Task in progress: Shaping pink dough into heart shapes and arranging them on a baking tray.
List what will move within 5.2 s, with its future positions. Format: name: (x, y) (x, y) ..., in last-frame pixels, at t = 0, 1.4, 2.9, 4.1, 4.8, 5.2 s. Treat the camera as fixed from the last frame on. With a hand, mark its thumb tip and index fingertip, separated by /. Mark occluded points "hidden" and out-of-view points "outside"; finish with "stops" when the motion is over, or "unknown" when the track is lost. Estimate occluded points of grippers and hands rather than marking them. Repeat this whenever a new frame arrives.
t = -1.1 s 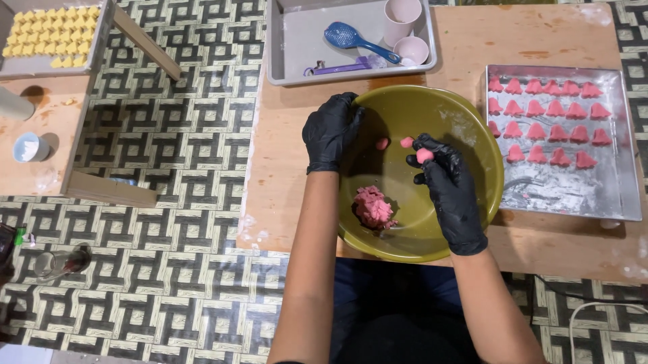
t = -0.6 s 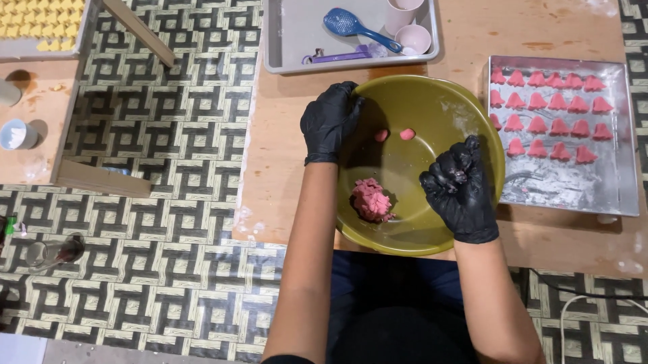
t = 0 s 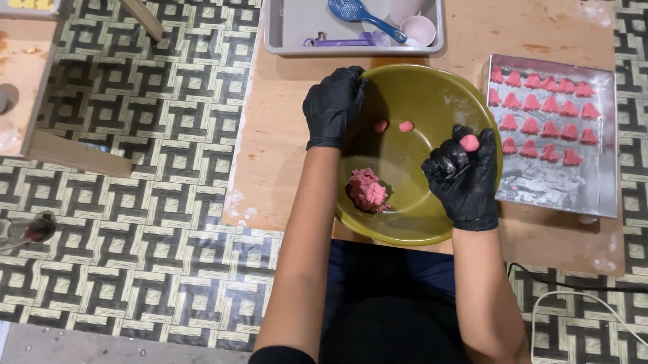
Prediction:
small pink dough ball: (469, 143) (419, 142) hidden hidden hidden hidden
piece of pink dough: hidden hidden (386, 127) (409, 103) (425, 109) (429, 107)
right hand: (489, 131)/(471, 144) (357, 178)/(371, 172) (385, 125)/(379, 125) (407, 100)/(404, 98) (428, 89)/(423, 97) (451, 82)/(447, 116)

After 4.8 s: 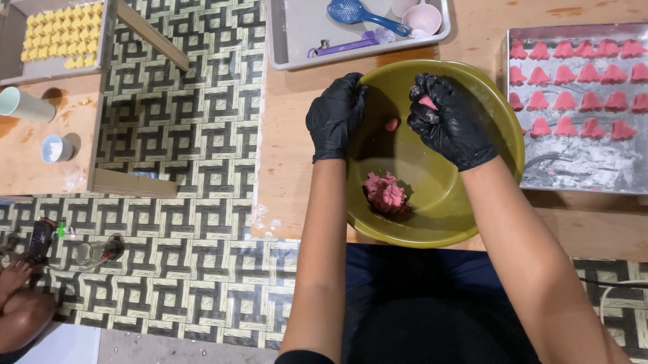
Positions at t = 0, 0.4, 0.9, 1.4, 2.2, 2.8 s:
right hand: (427, 81)/(423, 89) (450, 69)/(451, 105) (438, 74)/(422, 77) (439, 74)/(438, 104) (443, 70)/(443, 105) (437, 70)/(411, 82)

